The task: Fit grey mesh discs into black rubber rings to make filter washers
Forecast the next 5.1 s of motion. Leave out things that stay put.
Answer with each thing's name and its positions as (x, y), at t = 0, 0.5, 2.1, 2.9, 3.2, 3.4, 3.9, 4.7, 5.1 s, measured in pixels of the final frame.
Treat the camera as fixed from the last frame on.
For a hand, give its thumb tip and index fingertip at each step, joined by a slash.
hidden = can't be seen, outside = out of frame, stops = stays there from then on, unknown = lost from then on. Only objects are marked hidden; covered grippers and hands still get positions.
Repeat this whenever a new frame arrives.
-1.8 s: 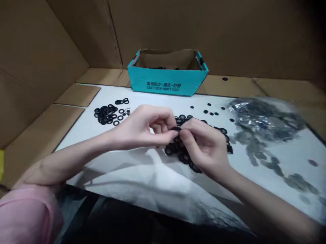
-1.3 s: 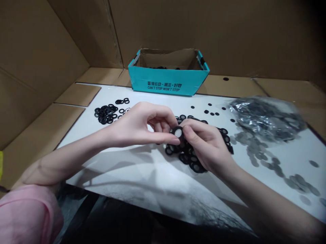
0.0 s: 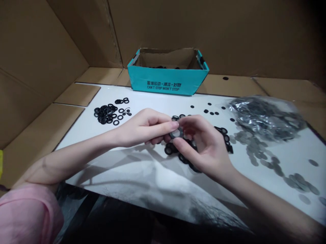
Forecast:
black rubber ring: hidden hidden hidden (120, 102) (125, 103) (131, 106) (140, 110) (172, 131) (172, 132)
grey mesh disc: hidden hidden hidden hidden hidden hidden (258, 133) (174, 132) (173, 131)
left hand: (186, 130)/(163, 143) (183, 129)/(189, 140) (113, 109)/(111, 105) (122, 105)/(117, 101) (127, 105)/(125, 103) (132, 109)/(131, 107) (142, 113)/(139, 112) (173, 138)/(167, 133) (179, 136)/(174, 135)
right hand: (173, 135)/(176, 131) (176, 136)/(174, 128) (273, 158)/(272, 155) (261, 141)/(264, 140) (263, 140)/(258, 134) (257, 139)/(254, 136) (261, 135)/(263, 136) (183, 132)/(179, 141) (179, 128)/(172, 134)

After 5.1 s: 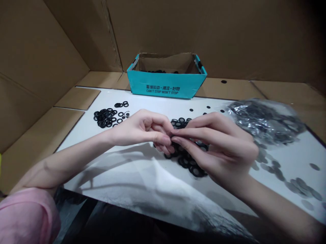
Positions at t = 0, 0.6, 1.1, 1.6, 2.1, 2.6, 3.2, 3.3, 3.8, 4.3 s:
grey mesh disc: (171, 136) (175, 134) (174, 139) (173, 137) (170, 143) (175, 136) (171, 141) (168, 143) (174, 137) (173, 136)
left hand: (177, 141)/(172, 140) (181, 137)/(171, 137) (176, 144)/(169, 144) (175, 143)/(171, 143) (172, 149)/(165, 150) (177, 140)/(172, 141) (172, 148)/(164, 147) (168, 150)/(162, 149) (177, 142)/(169, 142) (174, 141)/(170, 143)
right hand: (178, 134)/(170, 139) (183, 133)/(179, 138) (178, 137)/(178, 150) (177, 136)/(179, 148) (175, 139)/(175, 150) (178, 136)/(181, 150) (175, 140)/(178, 153) (172, 141)/(175, 154) (179, 135)/(181, 148) (175, 137)/(178, 149)

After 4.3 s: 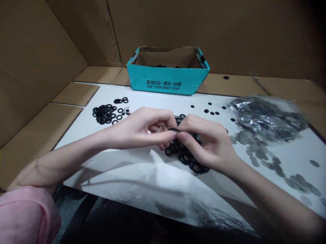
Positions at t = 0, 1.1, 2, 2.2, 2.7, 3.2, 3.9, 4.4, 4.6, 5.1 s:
black rubber ring: (174, 130) (176, 125) (174, 129) (173, 130) (179, 127) (176, 129) (180, 128) (182, 127) stops
grey mesh disc: (174, 132) hidden hidden hidden (180, 129) hidden hidden hidden hidden hidden
left hand: (176, 138)/(171, 139) (177, 130)/(172, 130) (173, 134)/(170, 138) (173, 135)/(170, 139) (181, 134)/(178, 136) (173, 134)/(172, 137) (179, 129)/(168, 136) (178, 129)/(168, 137) (176, 130)/(170, 137) (174, 125)/(171, 130)
right hand: (177, 133)/(180, 145) (180, 129)/(182, 139) (179, 130)/(182, 141) (179, 131)/(181, 142) (184, 126)/(184, 140) (181, 130)/(184, 143) (178, 130)/(179, 135) (179, 129)/(183, 135) (180, 129)/(183, 131) (182, 129)/(181, 132)

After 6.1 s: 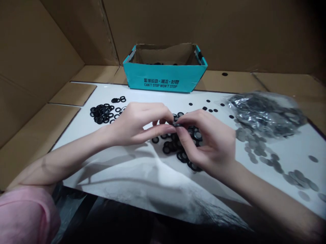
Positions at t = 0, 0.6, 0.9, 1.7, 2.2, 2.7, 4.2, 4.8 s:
black rubber ring: (177, 125) (175, 125) (177, 129) (173, 133) hidden hidden hidden hidden
grey mesh disc: (175, 126) (175, 126) (177, 129) (173, 133) hidden hidden hidden hidden
black rubber ring: hidden hidden hidden hidden hidden hidden (120, 97) (160, 136)
grey mesh disc: hidden hidden hidden hidden hidden hidden (282, 145) (173, 141)
left hand: (173, 129)/(170, 131) (170, 130)/(167, 134) (172, 130)/(164, 135) (172, 131)/(176, 132) (119, 100)/(114, 103) unknown
right hand: (179, 128)/(175, 132) (176, 129)/(174, 131) (172, 136)/(171, 125) (174, 133)/(169, 126) (220, 135)/(215, 122) (275, 155)/(274, 138) (283, 146)/(283, 145) (175, 139)/(182, 148)

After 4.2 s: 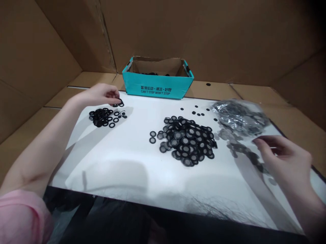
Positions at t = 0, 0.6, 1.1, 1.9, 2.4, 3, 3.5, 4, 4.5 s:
black rubber ring: (120, 102) (159, 134) (163, 133) (165, 140) (166, 138) (167, 135) (167, 133) (163, 137) (165, 136)
grey mesh disc: (255, 141) (170, 137) (164, 133) (166, 140) (167, 138) (168, 136) (168, 135) (164, 139) (165, 138)
left hand: (120, 103)/(117, 101) (158, 139)/(153, 136) (163, 139)/(161, 138) (166, 143)/(158, 145) (166, 141)/(159, 143) (167, 139)/(163, 141) (168, 137)/(166, 138) (162, 141)/(159, 143) (165, 145)/(160, 144)
right hand: (255, 142)/(255, 142) (172, 135)/(178, 143) (166, 134)/(171, 143) (170, 136)/(172, 146) (170, 137)/(172, 146) (170, 136)/(172, 144) (169, 135)/(173, 145) (166, 140)/(168, 147) (169, 138)/(170, 146)

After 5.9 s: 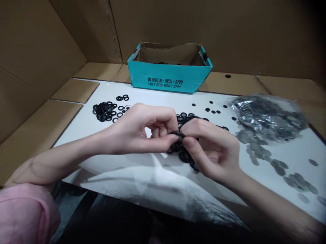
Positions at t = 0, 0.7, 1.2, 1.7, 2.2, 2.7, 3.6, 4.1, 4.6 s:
black rubber ring: (178, 135) (179, 127) (179, 129) (177, 132) (177, 134) (177, 133) (178, 131) (180, 129) (180, 128)
left hand: (176, 140)/(169, 142) (179, 131)/(176, 134) (180, 134)/(175, 134) (183, 146)/(175, 130) (179, 130)/(165, 140) (177, 136)/(162, 144) (183, 125)/(168, 138) (181, 128)/(171, 136) (178, 125)/(166, 134)
right hand: (182, 138)/(182, 148) (183, 132)/(182, 138) (184, 132)/(185, 142) (182, 126)/(175, 136) (172, 133)/(176, 138) (173, 133)/(177, 142) (177, 133)/(178, 125) (179, 132)/(182, 138) (177, 132)/(181, 137)

